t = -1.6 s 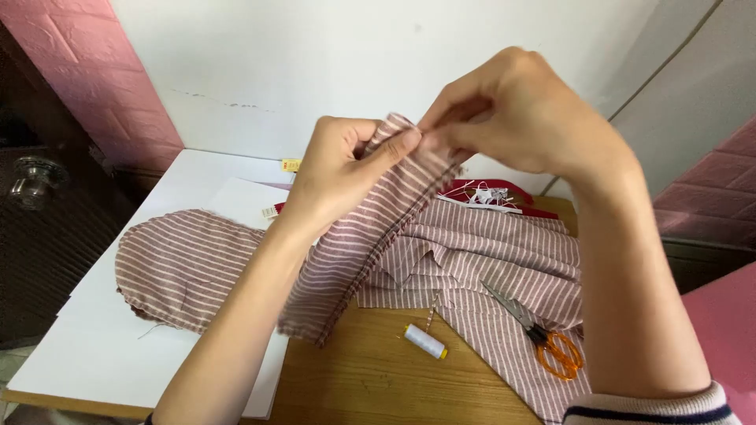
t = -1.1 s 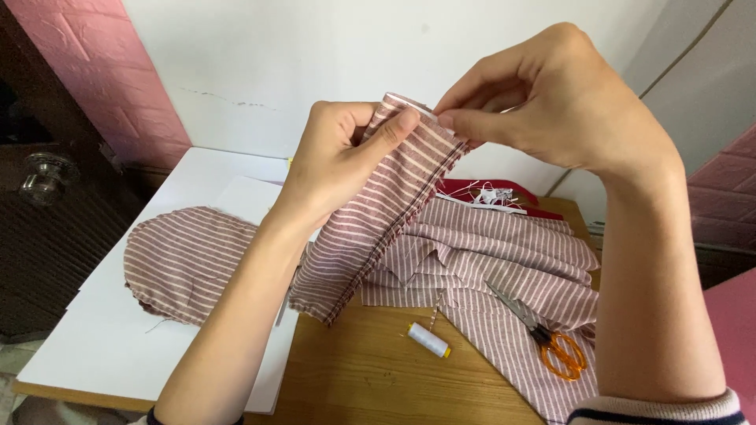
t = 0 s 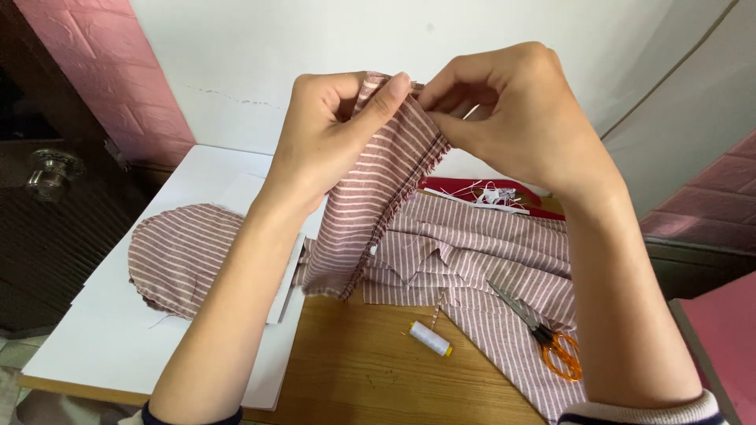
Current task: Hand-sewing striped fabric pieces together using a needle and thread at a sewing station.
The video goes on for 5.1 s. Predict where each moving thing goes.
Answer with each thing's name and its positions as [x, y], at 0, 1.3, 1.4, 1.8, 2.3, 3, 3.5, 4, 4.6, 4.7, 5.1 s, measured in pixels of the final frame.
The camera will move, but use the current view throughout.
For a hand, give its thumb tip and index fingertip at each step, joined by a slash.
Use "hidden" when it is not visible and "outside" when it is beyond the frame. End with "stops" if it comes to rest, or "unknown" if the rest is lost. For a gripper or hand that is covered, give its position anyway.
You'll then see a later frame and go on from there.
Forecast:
long folded striped fabric strip: [372, 189] [408, 255] [408, 257] [395, 280] [394, 303] [389, 301] [401, 300] [399, 300] [397, 309] stops
left hand: [408, 80]/[356, 135] [379, 305]/[378, 298] [376, 312]/[379, 305] [364, 351]/[367, 351] [335, 421]/[336, 385] [405, 278]/[403, 267] [430, 259]/[426, 242] [418, 246]/[415, 232] [391, 212]/[386, 212] [393, 214]/[385, 212] [378, 212]/[371, 211]
right hand: [433, 119]/[418, 113] [389, 278]/[388, 279] [391, 272]/[388, 274] [405, 244]/[396, 250] [433, 213]/[424, 221] [436, 217]/[430, 213] [427, 213]/[435, 212] [441, 211]/[432, 210] [424, 255]/[411, 254] [471, 217]/[434, 216] [547, 216]/[527, 207]

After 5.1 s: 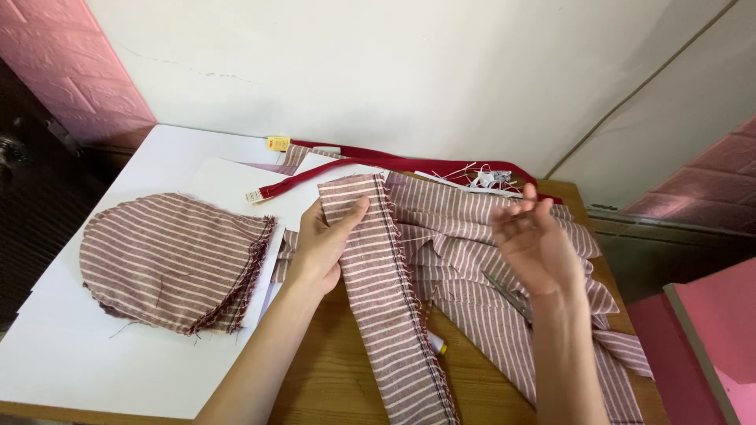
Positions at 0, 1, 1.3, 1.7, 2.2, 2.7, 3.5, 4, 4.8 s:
long folded striped fabric strip: [385, 307] [381, 304] [384, 307] [385, 310] [391, 313] [390, 312] [396, 313] [402, 304] [408, 298]
sewing needle with white thread: hidden [397, 259] [397, 261] [397, 260] [401, 255] [398, 258] [401, 257] [405, 250] [409, 246]
left hand: [367, 201]/[359, 199] [386, 234]/[375, 216] [387, 234]/[377, 218] [387, 234]/[378, 217] [400, 247]/[389, 229] [398, 234]/[386, 220] [402, 238]/[390, 224] [398, 238]/[385, 222] [406, 244]/[392, 224]
right hand: [548, 202]/[528, 192] [407, 273]/[400, 260] [403, 279]/[401, 267] [402, 278]/[399, 265] [407, 272]/[404, 262] [408, 272]/[402, 260] [404, 270]/[403, 262] [414, 264]/[411, 259] [414, 257]/[416, 252]

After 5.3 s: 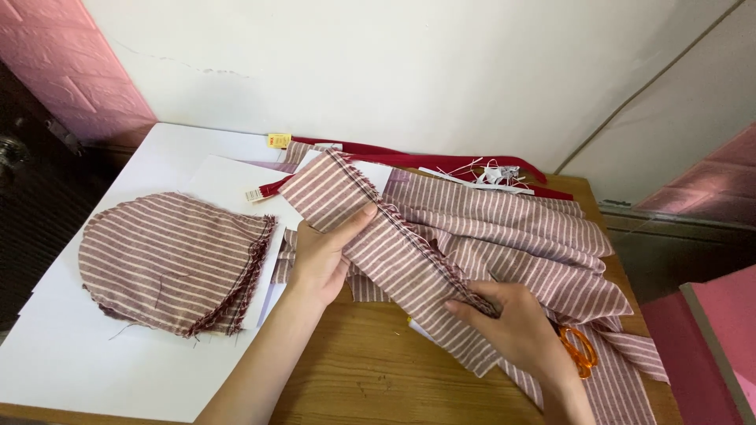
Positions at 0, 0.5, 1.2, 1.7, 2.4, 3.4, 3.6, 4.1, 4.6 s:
long folded striped fabric strip: [399, 266] [425, 276] [460, 279] [441, 282] [433, 283] [433, 286] stops
sewing needle with white thread: hidden hidden hidden [418, 255] [407, 256] [404, 261] [404, 261] [401, 262] [408, 266]
left hand: [371, 216]/[359, 204] [361, 213]/[342, 203] [374, 251]/[366, 242] [371, 263]/[369, 252] [386, 260]/[381, 249] [392, 269]/[388, 251] [391, 266]/[386, 254] [387, 269]/[393, 259] [399, 270]/[398, 252]
right hand: [447, 307]/[462, 283] [502, 314]/[499, 303] [572, 283]/[575, 273] [433, 264]/[429, 260] [419, 262]/[421, 263] [416, 268]/[415, 268] stops

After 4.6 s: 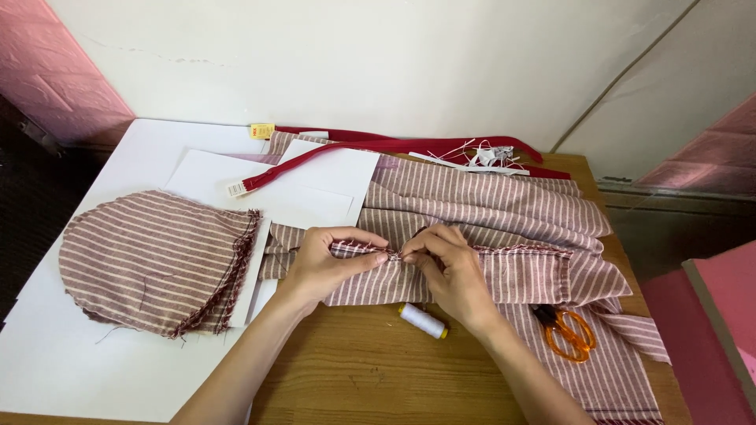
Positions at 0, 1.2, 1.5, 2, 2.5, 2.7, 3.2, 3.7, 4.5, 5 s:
left hand: [386, 259]/[386, 240] [374, 267]/[377, 257] [374, 262]/[381, 252] stops

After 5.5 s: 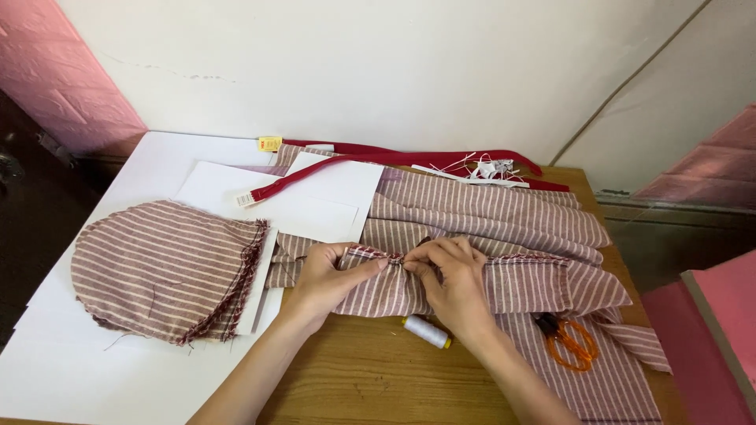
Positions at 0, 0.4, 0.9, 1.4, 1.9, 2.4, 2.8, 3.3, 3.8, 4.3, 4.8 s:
left hand: [372, 270]/[370, 268] [379, 273]/[382, 254] [385, 265]/[388, 261] [377, 264]/[370, 274] [382, 269]/[387, 259] [381, 262]/[378, 269] [382, 270]/[389, 265] [381, 262]/[380, 273] [391, 257]/[385, 262] [392, 252]/[385, 251] [383, 246]/[380, 246]

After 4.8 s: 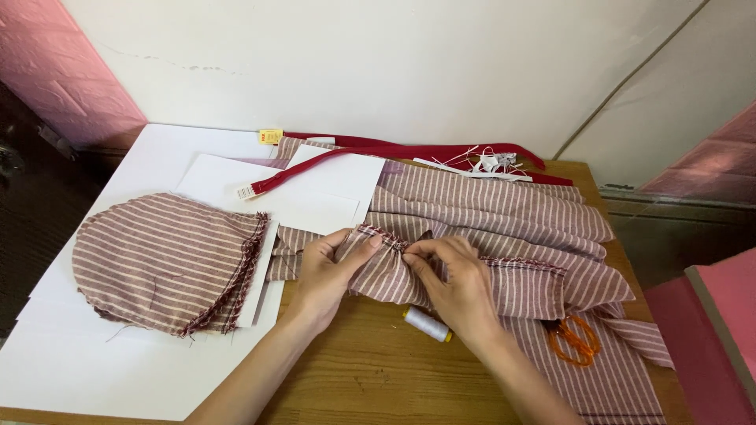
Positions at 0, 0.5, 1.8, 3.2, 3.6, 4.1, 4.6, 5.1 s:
long folded striped fabric strip: [428, 283] [428, 284] [428, 293] [433, 289] [439, 290] [439, 289] [438, 290] [432, 299]
left hand: [384, 239]/[381, 240] [377, 250]/[384, 247] [390, 245]/[386, 247] [381, 249]/[383, 247] [382, 266]/[395, 254] [391, 250]/[394, 254] [392, 253]/[389, 253] [388, 240]/[385, 239]

